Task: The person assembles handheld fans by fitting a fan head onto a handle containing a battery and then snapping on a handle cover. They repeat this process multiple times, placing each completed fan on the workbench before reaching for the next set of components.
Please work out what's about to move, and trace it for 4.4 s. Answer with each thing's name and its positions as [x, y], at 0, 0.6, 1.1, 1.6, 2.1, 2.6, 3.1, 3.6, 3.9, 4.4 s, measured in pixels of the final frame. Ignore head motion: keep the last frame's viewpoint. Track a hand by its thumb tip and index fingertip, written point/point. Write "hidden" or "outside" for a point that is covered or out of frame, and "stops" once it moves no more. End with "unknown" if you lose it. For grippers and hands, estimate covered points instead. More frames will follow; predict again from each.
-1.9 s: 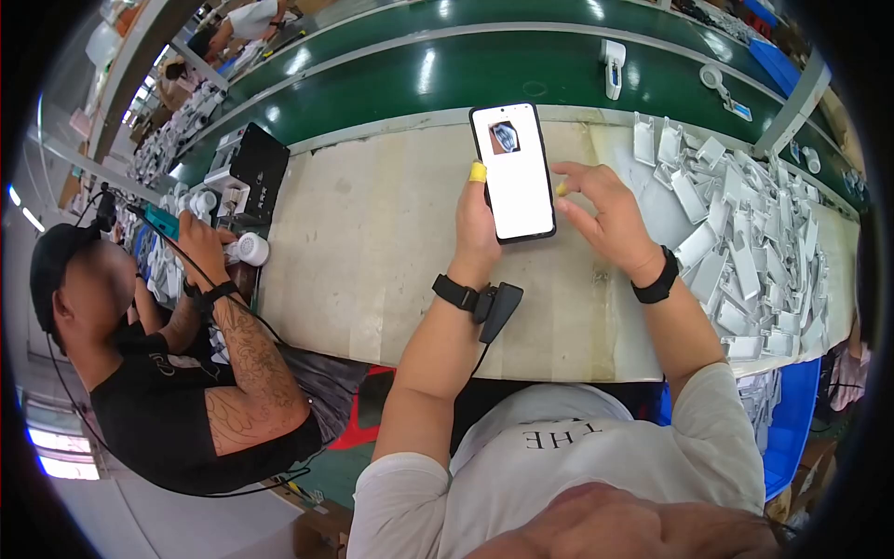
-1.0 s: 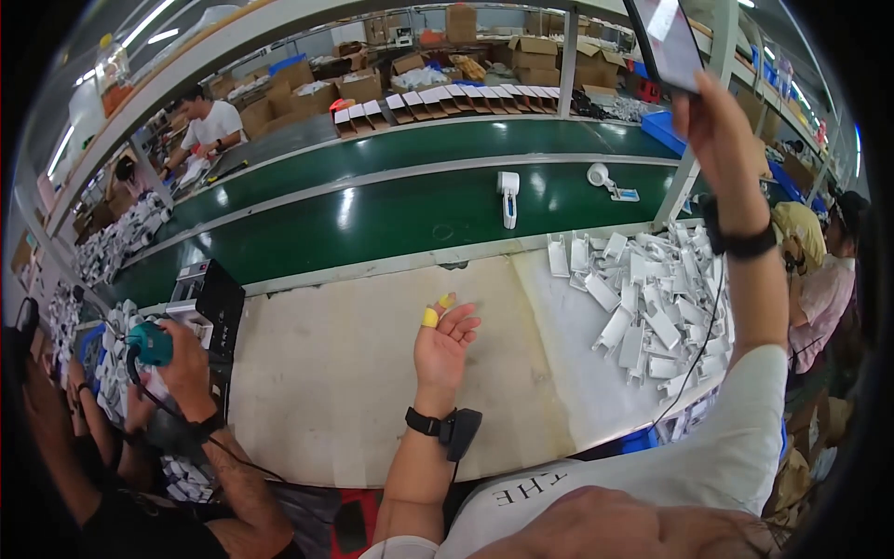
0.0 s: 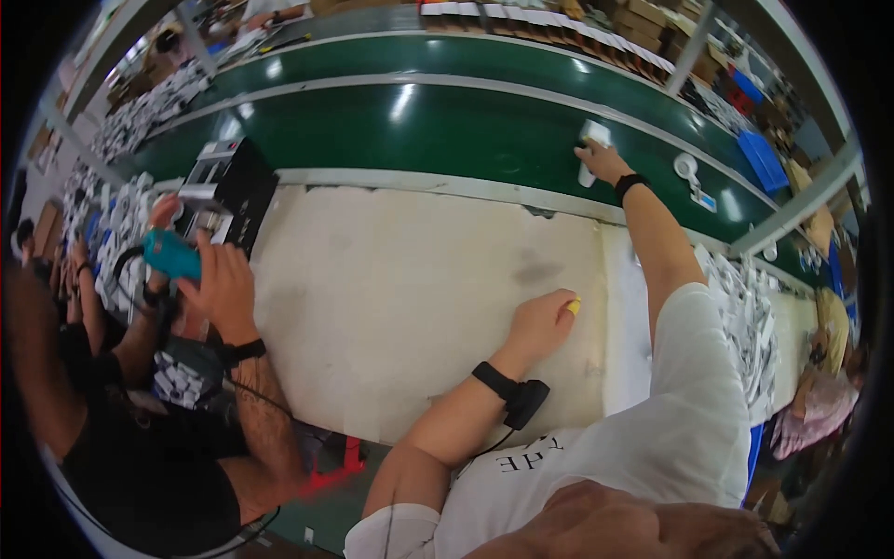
white handheld fan: [592, 148] [358, 215] [336, 230] stops
round white fan head: [684, 165] [684, 165] [684, 165] [684, 165] [603, 173] [536, 259] [584, 307] [622, 265] [623, 267] [625, 303]
fan handle with blue battery: [704, 200] [704, 200] [704, 200] [683, 195] [630, 189] [521, 297] [552, 340] [554, 349] [556, 337] [567, 327]
left hand: [567, 309]/[571, 300] [578, 310]/[575, 286] [553, 315]/[556, 305] [554, 302]/[559, 292] [548, 264]/[561, 262] [495, 257]/[514, 247] [536, 277]/[563, 280] [574, 313]/[579, 311] [577, 317]/[577, 312] [576, 332]/[570, 317]
right hand: [576, 153]/[583, 141] [354, 228]/[341, 208] [563, 147]/[563, 141] [679, 204]/[678, 189] [617, 181]/[608, 177] [533, 308]/[542, 259] [570, 340]/[566, 279] [611, 276]/[630, 270] [615, 278]/[630, 278] [630, 330]/[610, 273]

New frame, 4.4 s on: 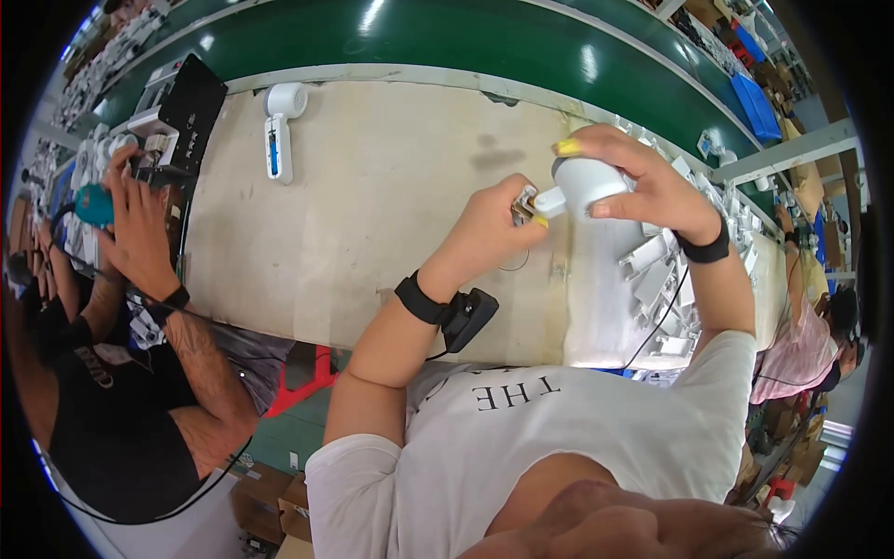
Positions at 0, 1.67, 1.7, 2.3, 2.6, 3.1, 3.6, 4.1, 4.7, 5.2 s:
round white fan head: [588, 186] [480, 130] [477, 130] [458, 138] [450, 139] [400, 145] [411, 131] [427, 122] [302, 141] [317, 130]
fan handle with blue battery: [524, 214] [538, 203] [542, 196] [523, 175] [523, 182] [523, 196] [517, 168] [513, 170] [281, 192] [297, 189]
white handle cover: hidden hidden hidden [514, 176] [505, 188] [487, 209] [455, 187] [458, 182] [372, 185] [306, 191]
round white fan head: hidden [737, 151] [737, 151] [737, 151] [737, 151] [737, 151] [737, 151] [737, 151] [696, 119] [655, 85]
fan handle with blue battery: hidden [713, 131] [713, 131] [713, 131] [713, 131] [713, 131] [713, 131] [713, 131] [665, 105] [624, 84]
left hand: [536, 222]/[529, 207] [499, 168]/[512, 158] [500, 167]/[511, 156] [481, 164]/[486, 147] [480, 162]/[476, 144] [452, 178]/[455, 148] [435, 156]/[439, 131] [438, 146]/[453, 130] [297, 180]/[272, 166] [439, 157]/[435, 136]
right hand: [596, 220]/[570, 153] [619, 133]/[616, 113] [619, 130]/[616, 108] [506, 194]/[519, 139] [497, 199]/[509, 144] [516, 240]/[510, 214] [508, 201]/[515, 194] [504, 199]/[511, 200] [651, 114]/[661, 94] [649, 107]/[649, 73]

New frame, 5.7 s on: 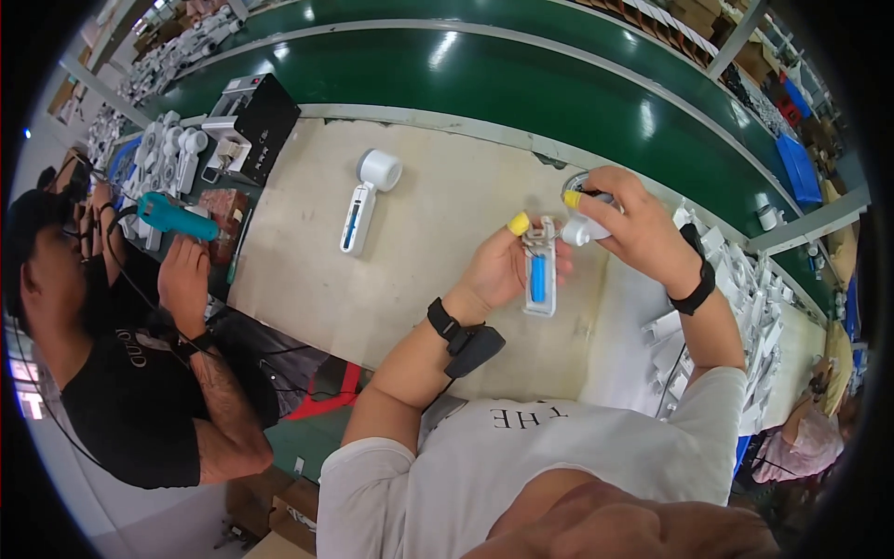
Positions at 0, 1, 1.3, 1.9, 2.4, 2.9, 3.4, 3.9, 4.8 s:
round white fan head: [591, 207] [600, 255] [609, 257] [535, 188] [518, 202] [509, 212] [475, 197] [493, 182] [416, 174]
fan handle with blue battery: [539, 271] [553, 274] [564, 281] [564, 265] [569, 248] [554, 246] [555, 242] [508, 243] [382, 222]
white handle cover: hidden hidden hidden hidden [608, 263] [553, 244] [527, 252] [499, 250] [390, 226]
round white fan head: [768, 217] [768, 217] [768, 217] [768, 217] [768, 217] [768, 217] [768, 217] [768, 217] [726, 183]
fan handle with blue battery: hidden hidden hidden hidden hidden [769, 208] [769, 208] [769, 208] [745, 199]
left hand: [517, 215]/[557, 223] [564, 283]/[563, 267] [565, 292]/[563, 275] [529, 225]/[547, 218] [531, 224]/[539, 211] [523, 230]/[529, 216] [485, 217]/[497, 197] [476, 209]/[473, 194] [468, 204]/[457, 175]
right hand: [605, 232]/[579, 197] [614, 268]/[599, 214] [594, 266]/[578, 227] [672, 274]/[683, 251] [595, 277]/[611, 217] [531, 257]/[545, 206] [545, 271]/[548, 266] [588, 282]/[590, 261] [728, 201]/[732, 183]

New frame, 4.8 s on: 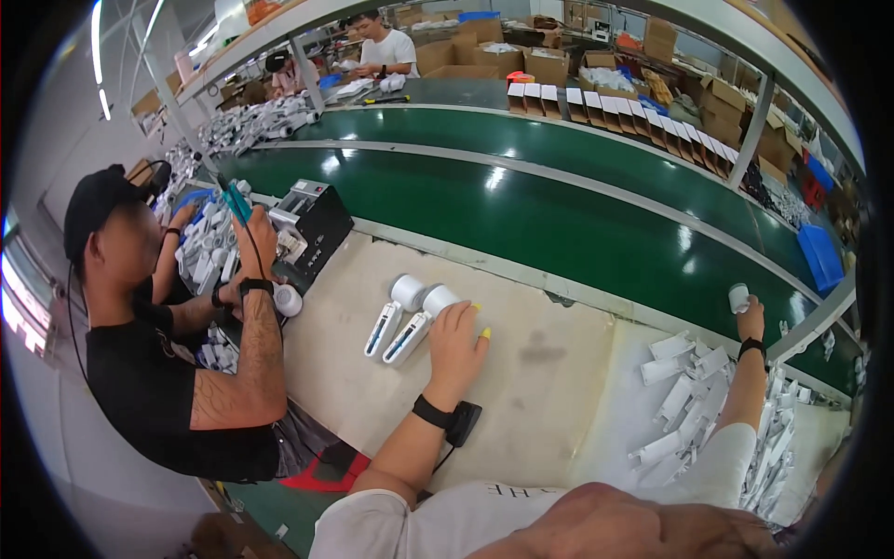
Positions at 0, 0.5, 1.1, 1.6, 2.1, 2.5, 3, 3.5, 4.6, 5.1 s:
round white fan head: [739, 296] [731, 288] [692, 257] [558, 368] [591, 380] [581, 385] [556, 389] [554, 381] [570, 390] [555, 400]
fan handle with blue battery: [755, 309] [751, 307] [644, 263] [512, 398] [540, 422] [539, 412] [547, 406] [538, 406] [521, 419] [540, 412]
left hand: [480, 336]/[473, 309] [483, 346]/[481, 320] [501, 352]/[509, 335] [514, 341]/[566, 369] [563, 384]/[575, 392] [563, 400]/[565, 397] [563, 416]/[557, 403] [565, 402]/[565, 403] [555, 407]/[558, 403] [561, 424]/[560, 400]
right hand: [744, 314]/[748, 294] [723, 291]/[736, 275] [704, 248]/[696, 231] [609, 358]/[581, 294] [620, 384]/[619, 329] [598, 400]/[617, 333] [584, 409]/[591, 338] [576, 385]/[582, 334] [606, 411]/[601, 339] [588, 411]/[586, 347]

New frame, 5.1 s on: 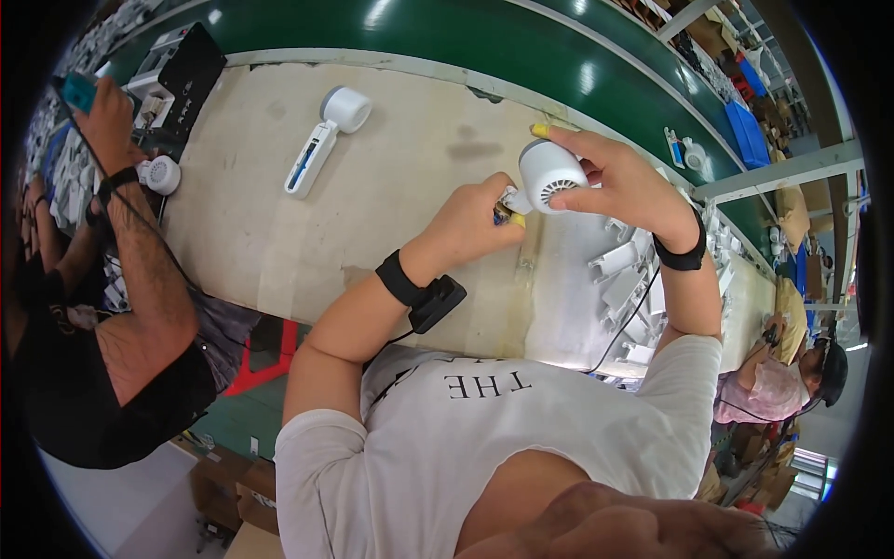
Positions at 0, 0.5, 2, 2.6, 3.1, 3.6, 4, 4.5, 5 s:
round white fan head: [552, 176] [496, 134] [461, 129] [444, 122] [434, 128] [420, 135] [374, 122] stops
fan handle with blue battery: [504, 210] [501, 220] [509, 192] [508, 173] [494, 169] [480, 168] [471, 158] [480, 173] [469, 154]
white handle cover: hidden hidden [609, 152] [545, 215] [556, 193] [492, 171] [465, 174] [468, 187] [460, 167]
left hand: [520, 229]/[511, 202] [495, 166]/[520, 178] [483, 158]/[496, 154] [475, 150]/[489, 138] [472, 155]/[480, 138] [456, 156]/[466, 141] [435, 147]/[439, 125] [432, 151]/[443, 128] [429, 138]/[429, 117]
right hand: [561, 207]/[546, 135] [537, 141]/[524, 121] [607, 194]/[598, 168] [569, 213]/[573, 215] [556, 223]/[553, 184] [495, 196]/[507, 144] [483, 199]/[482, 165] [490, 211]/[501, 213] [489, 177]/[483, 183]

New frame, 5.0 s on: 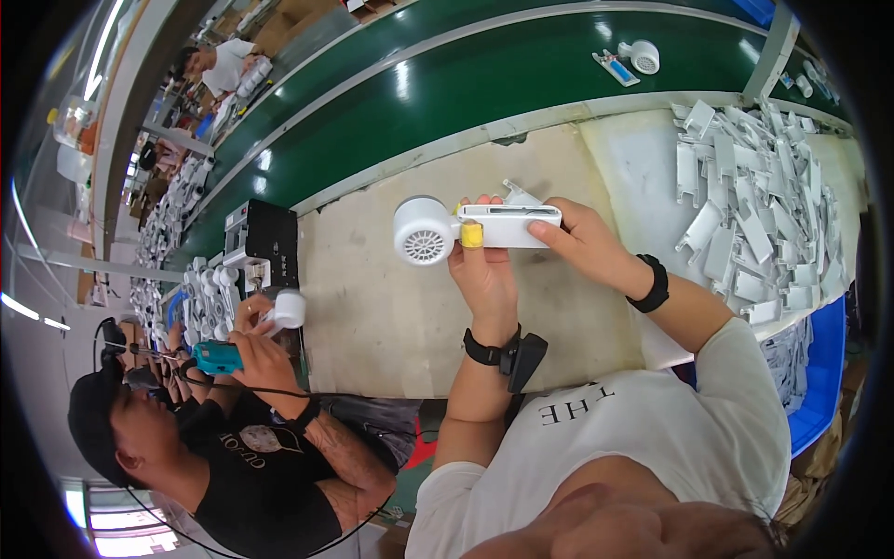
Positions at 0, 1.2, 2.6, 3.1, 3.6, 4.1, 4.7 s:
round white fan head: [425, 231] [430, 228] [458, 220] [449, 221] [428, 242] [422, 261] [437, 240]
fan handle with blue battery: [510, 215] [511, 212] [514, 214] [515, 216] [509, 209] [509, 223] [530, 223]
white handle cover: [508, 231] [510, 227] [516, 227] [516, 231] [512, 226] [512, 239] [527, 242]
left hand: [469, 224]/[464, 201] [470, 221]/[473, 198] [476, 213]/[502, 197] [472, 216]/[494, 196] [463, 226]/[467, 196] [467, 245]/[457, 208] [490, 231]/[485, 203]
right hand: [534, 228]/[538, 230] [540, 231]/[550, 233] [535, 262]/[546, 233] [535, 263]/[541, 207] [546, 245]/[540, 200] [545, 249]/[538, 225] [554, 245]/[552, 233]

